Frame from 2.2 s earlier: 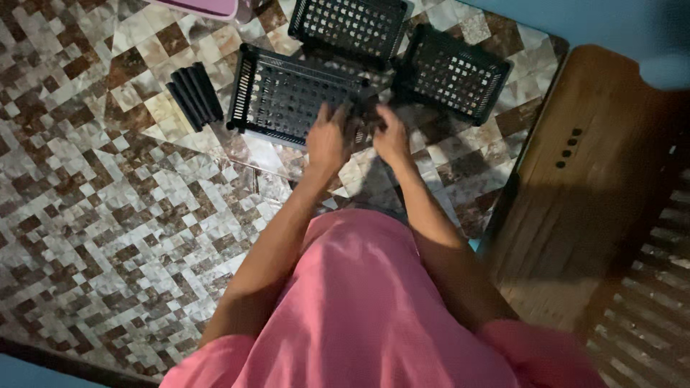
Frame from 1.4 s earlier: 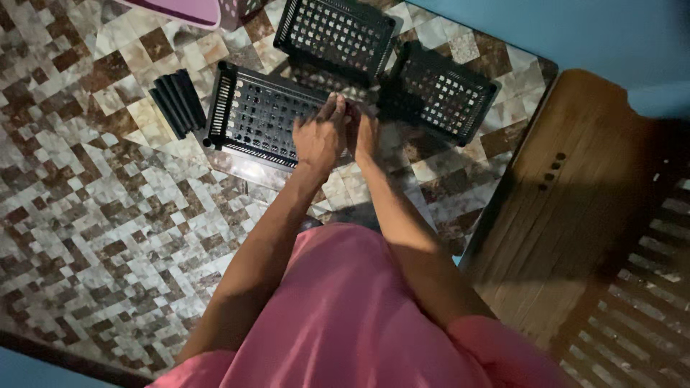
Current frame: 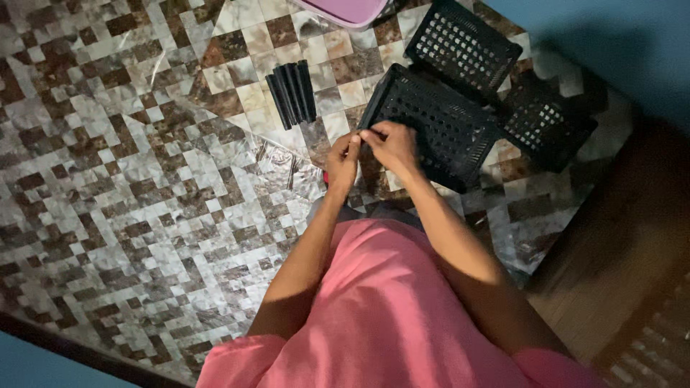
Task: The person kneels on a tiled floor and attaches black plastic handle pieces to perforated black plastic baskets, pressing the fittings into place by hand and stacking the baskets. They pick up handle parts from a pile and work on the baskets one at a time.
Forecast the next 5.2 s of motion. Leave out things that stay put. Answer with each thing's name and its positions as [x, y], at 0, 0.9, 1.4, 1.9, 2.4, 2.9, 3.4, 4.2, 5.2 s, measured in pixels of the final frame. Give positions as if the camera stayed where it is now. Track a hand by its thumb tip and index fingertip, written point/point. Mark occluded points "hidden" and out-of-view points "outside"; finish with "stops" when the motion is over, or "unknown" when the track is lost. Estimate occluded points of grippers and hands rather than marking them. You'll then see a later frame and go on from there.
black plastic tube: [308, 89] [308, 89] [308, 89] [308, 89] [307, 98] [313, 110] [350, 111] [394, 60] [388, 69]
left hand: [360, 128]/[362, 123] [401, 71]/[404, 55] [330, 133]/[334, 127] [304, 136]/[305, 131] [304, 137]/[313, 134] [304, 132]/[317, 131] [346, 132]/[346, 121] [396, 67]/[393, 42] [385, 77]/[384, 64]
right hand: [357, 123]/[366, 124] [397, 102]/[397, 62] [335, 146]/[332, 129] [295, 122]/[299, 119] [297, 123]/[311, 116] [309, 127]/[317, 129] [352, 135]/[358, 120] [384, 47]/[386, 30] [364, 56]/[382, 43]

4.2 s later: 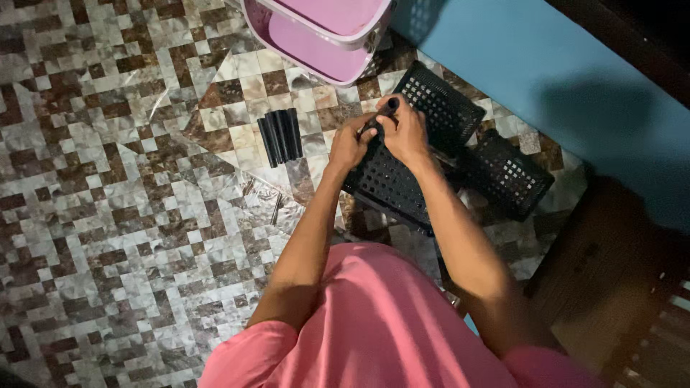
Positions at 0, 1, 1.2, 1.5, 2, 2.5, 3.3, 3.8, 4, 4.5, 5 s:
black plastic tube: [381, 115] [376, 122] [376, 123] [378, 121] [378, 123] [381, 123] [358, 122] stops
black plastic tube: [266, 142] [266, 142] [266, 142] [266, 142] [266, 142] [266, 142] [266, 142] [266, 142] [263, 148] [256, 151] [266, 161]
left hand: [382, 121]/[380, 101] [373, 128]/[372, 118] [375, 127]/[376, 112] [375, 127]/[374, 113] [377, 126]/[374, 113] [377, 127]/[378, 110] [301, 155]/[301, 151] [284, 175]/[273, 164] [282, 175]/[273, 166] [273, 174]/[271, 177] [279, 186]/[277, 180]
right hand: [371, 105]/[373, 92] [354, 111]/[370, 102] [360, 113]/[363, 100] [360, 114]/[373, 105] [365, 118]/[365, 107] [362, 109]/[364, 99] [297, 160]/[301, 147] [266, 167]/[267, 157] [266, 168]/[268, 158] [255, 168]/[260, 158] [277, 181]/[286, 160]

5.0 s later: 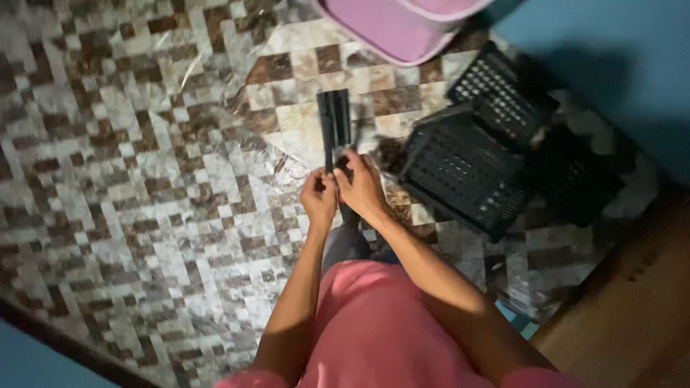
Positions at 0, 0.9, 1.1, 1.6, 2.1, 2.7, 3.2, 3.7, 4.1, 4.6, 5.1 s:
black plastic tube: [328, 144] [579, 182] [584, 182] [574, 187] stops
left hand: [328, 168]/[326, 162] [527, 175]/[531, 147] [530, 173]/[534, 154] [533, 175]/[533, 156] [532, 172]/[535, 157] [528, 176]/[536, 164] [526, 173]/[534, 160] [523, 176]/[531, 155] [519, 173]/[522, 147] [420, 170]/[421, 158] [327, 153]/[325, 145]
right hand: [332, 165]/[342, 143] [547, 163]/[553, 149] [545, 163]/[552, 151] [537, 173]/[542, 159] [532, 167]/[549, 151] [523, 163]/[545, 162] [520, 170]/[542, 156] [527, 166]/[534, 159] [528, 175]/[537, 167] [433, 183]/[432, 176] [317, 146]/[320, 145]

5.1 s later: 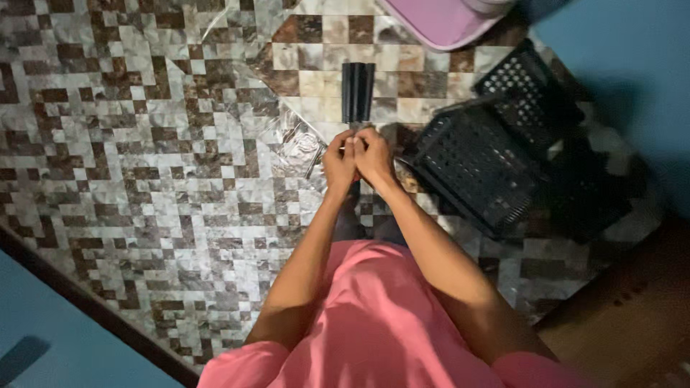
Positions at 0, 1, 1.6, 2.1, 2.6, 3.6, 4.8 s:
black plastic tube: [369, 92] [376, 97] [372, 97] [418, 124] [444, 150] [433, 151] [424, 158]
left hand: [352, 131]/[351, 123] [357, 133]/[347, 115] [351, 118]/[340, 103] [403, 170]/[404, 146] [419, 158]/[408, 130] [426, 159]/[423, 140] [419, 161]/[423, 142]
right hand: [345, 122]/[348, 121] [352, 107]/[362, 111] [356, 108]/[366, 113] [405, 151]/[411, 145] [432, 153]/[438, 142] [426, 156]/[426, 145] [413, 155]/[418, 144]

